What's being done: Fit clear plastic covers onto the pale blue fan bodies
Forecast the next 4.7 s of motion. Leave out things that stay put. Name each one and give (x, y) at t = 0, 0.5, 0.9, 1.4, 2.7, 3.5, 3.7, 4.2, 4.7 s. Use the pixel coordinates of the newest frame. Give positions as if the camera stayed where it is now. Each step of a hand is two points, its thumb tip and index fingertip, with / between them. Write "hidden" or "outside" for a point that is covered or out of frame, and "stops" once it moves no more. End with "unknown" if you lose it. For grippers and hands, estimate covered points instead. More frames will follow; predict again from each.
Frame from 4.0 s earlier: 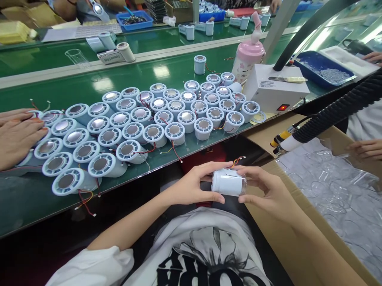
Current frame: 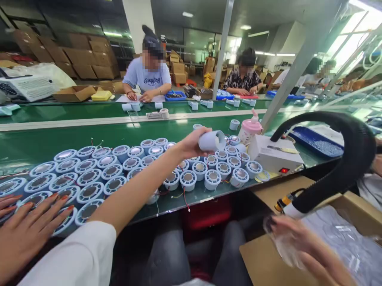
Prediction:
pale blue fan body: (211, 141) (228, 229) (234, 236) (237, 234) (239, 245) (238, 244) (236, 248) (223, 249) (225, 249)
clear plastic cover: (285, 238) (247, 231) (241, 239) (242, 237) (245, 249) (244, 247) (243, 253) (257, 262) (259, 262)
left hand: (211, 132)/(217, 146) (238, 233)/(237, 226) (236, 264)/(243, 224) (238, 256)/(241, 216) (232, 279)/(245, 225) (235, 276)/(243, 226) (232, 285)/(240, 227) (225, 283)/(236, 246) (223, 275)/(238, 278)
right hand: (282, 249)/(269, 220) (241, 243)/(239, 238) (249, 227)/(255, 245) (248, 257)/(244, 233) (252, 228)/(244, 246) (255, 257)/(244, 229) (249, 279)/(248, 237) (260, 281)/(256, 237) (263, 278)/(255, 238)

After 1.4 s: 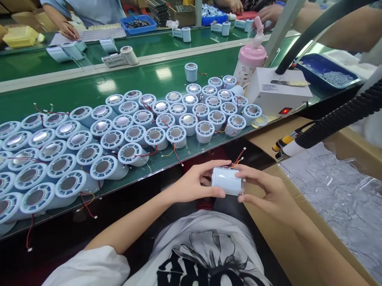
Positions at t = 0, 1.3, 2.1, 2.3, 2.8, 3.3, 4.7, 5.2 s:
pale blue fan body: (227, 181) (229, 190) (228, 189) (226, 194) (214, 197) (216, 196) hidden hidden
clear plastic cover: (232, 182) (236, 191) (235, 191) (234, 196) (247, 201) (249, 200) hidden (155, 279)
left hand: (228, 199)/(231, 164) (223, 215)/(236, 171) (225, 215)/(234, 173) (222, 222)/(230, 175) (216, 222)/(226, 193) (213, 217)/(228, 216) unknown
right hand: (238, 196)/(234, 178) (243, 173)/(234, 188) (246, 197)/(235, 175) (238, 213)/(239, 182) (250, 214)/(247, 181) (253, 212)/(245, 181) unknown

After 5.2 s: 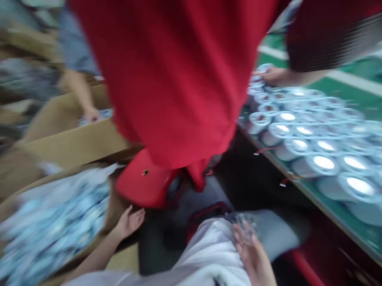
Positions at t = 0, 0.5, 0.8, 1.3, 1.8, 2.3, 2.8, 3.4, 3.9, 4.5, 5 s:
clear plastic cover: (245, 228) (288, 251) (307, 257) outside outside outside hidden hidden hidden hidden outside
right hand: (252, 233)/(244, 223) (313, 262)/(295, 244) (346, 282)/(312, 256) unknown

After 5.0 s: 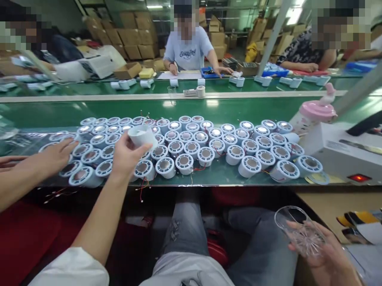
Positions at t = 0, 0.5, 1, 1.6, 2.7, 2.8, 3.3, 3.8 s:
clear plastic cover: (300, 231) (295, 235) (282, 246) (281, 228) (260, 238) (258, 246) (275, 270) (302, 279)
pale blue fan body: (206, 156) (206, 156) (209, 157) (233, 222) (246, 230) (246, 237) (262, 259) (287, 269)
left hand: (155, 142)/(145, 134) (184, 150)/(186, 130) (212, 168)/(215, 150) (255, 210)/(248, 220) (259, 268)/(261, 223) (254, 274)/(260, 232) outside/(269, 236) outside/(304, 251)
right hand: (319, 238)/(308, 225) (312, 245)/(293, 235) (291, 245)/(278, 246) (277, 236)/(264, 212) (266, 244)/(264, 252) (268, 250)/(265, 262) outside/(278, 267) outside/(309, 266)

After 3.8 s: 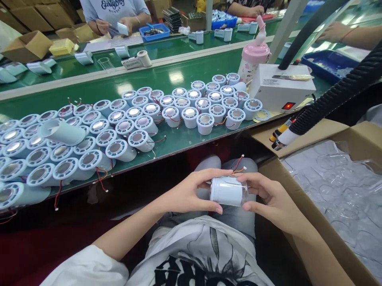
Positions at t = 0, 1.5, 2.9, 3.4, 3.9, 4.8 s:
clear plastic cover: (233, 192) (219, 185) hidden hidden hidden (209, 182)
pale blue fan body: (227, 191) (213, 185) (82, 166) (64, 157) (48, 149) (48, 149)
pale blue fan body: (141, 141) (141, 141) (141, 141) (141, 141) (142, 146) (199, 179)
left hand: (224, 216)/(235, 173) (208, 210)/(218, 168) (87, 172)/(87, 162) (79, 152)/(30, 135) (142, 156)/(143, 141) (205, 198)/(206, 169)
right hand: (241, 204)/(238, 182) (224, 163)/(221, 194) unknown

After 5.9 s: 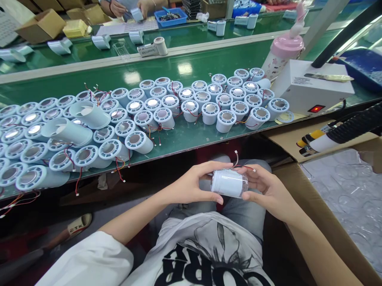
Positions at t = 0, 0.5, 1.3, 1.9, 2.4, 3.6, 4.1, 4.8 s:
clear plastic cover: (234, 184) (233, 186) (236, 187) (240, 186) (244, 189) (179, 49) (167, 48) (167, 48)
pale blue fan body: (227, 183) (228, 185) (229, 186) (233, 185) (240, 188) (179, 47) (166, 44) (166, 44)
pale blue fan body: (164, 119) (164, 119) (164, 119) (164, 119) (164, 119) (164, 119) (160, 123) (193, 159)
left hand: (226, 206)/(234, 166) (224, 209)/(235, 170) (224, 208)/(237, 173) (227, 207)/(236, 166) (230, 210)/(241, 165) (191, 50)/(187, 47) (166, 126)/(159, 121) (194, 139)/(199, 149)
right hand: (239, 194)/(238, 174) (242, 181)/(237, 174) (237, 167)/(230, 192) (243, 198)/(239, 173) (240, 207)/(243, 180) unknown

